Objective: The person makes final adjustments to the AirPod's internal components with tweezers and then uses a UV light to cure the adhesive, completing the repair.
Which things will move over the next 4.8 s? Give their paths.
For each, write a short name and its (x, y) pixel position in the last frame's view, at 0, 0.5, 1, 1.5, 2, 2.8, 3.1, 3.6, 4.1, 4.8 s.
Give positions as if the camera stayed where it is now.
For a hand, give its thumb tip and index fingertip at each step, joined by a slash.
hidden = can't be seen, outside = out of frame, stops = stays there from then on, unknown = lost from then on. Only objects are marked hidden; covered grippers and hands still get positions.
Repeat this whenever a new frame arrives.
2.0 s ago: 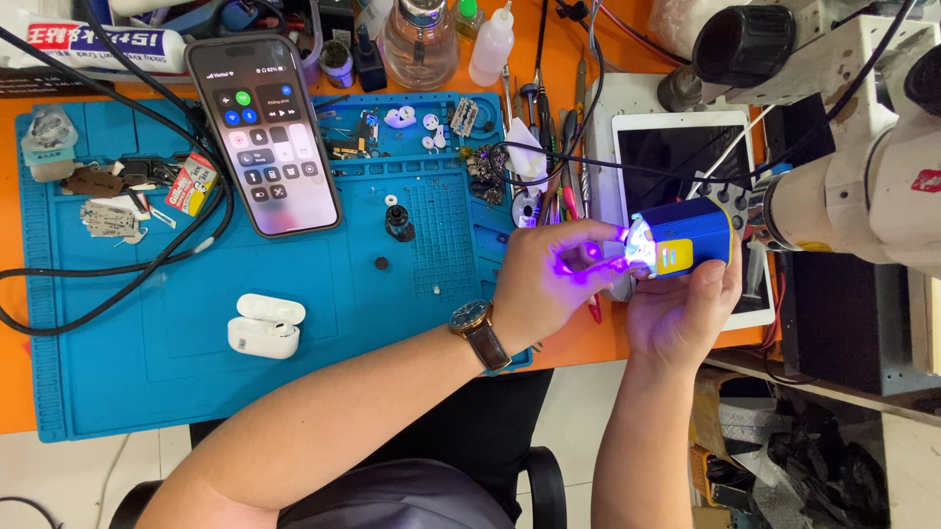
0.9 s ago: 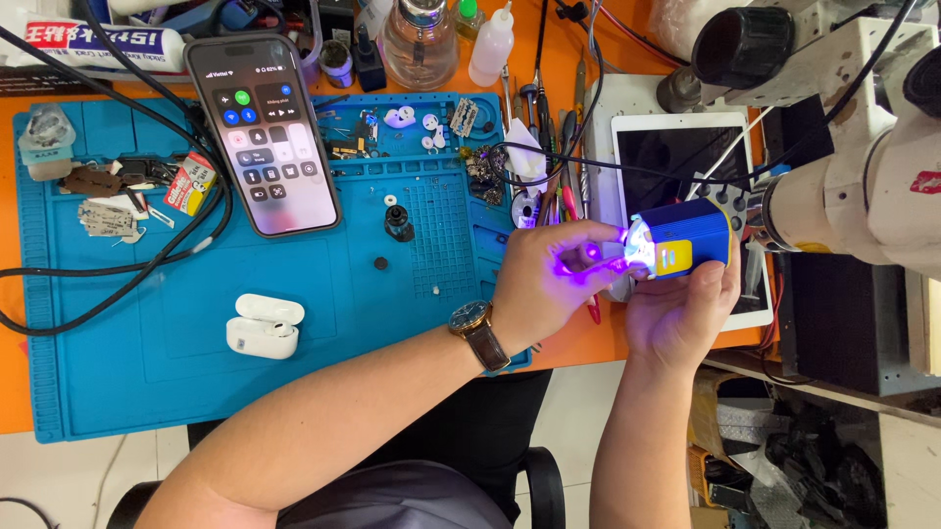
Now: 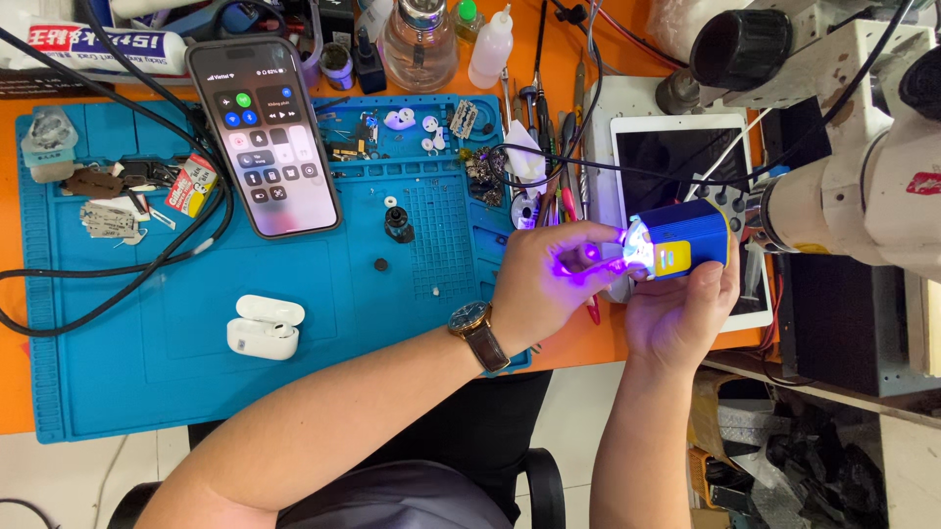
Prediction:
opened white AirPod earbud: (637, 250) (635, 250) (636, 251) (636, 251) (636, 249) (636, 250) (636, 250) (636, 250) (635, 250) (529, 259)
left hand: (619, 270)/(625, 233) (618, 268)/(624, 234) (616, 268)/(623, 234) (616, 270)/(625, 235) (614, 270)/(624, 235) (614, 270)/(625, 234) (614, 268)/(624, 233) (613, 268)/(623, 233) (619, 264)/(623, 236) (549, 287)/(534, 250)
right hand: (720, 264)/(706, 225) (719, 266)/(705, 224) (718, 264)/(705, 224) (717, 265)/(705, 225) (719, 267)/(705, 223) (717, 265)/(704, 223) (718, 265)/(704, 223) (718, 265)/(705, 221) (720, 266)/(709, 222) (654, 234)/(695, 213)

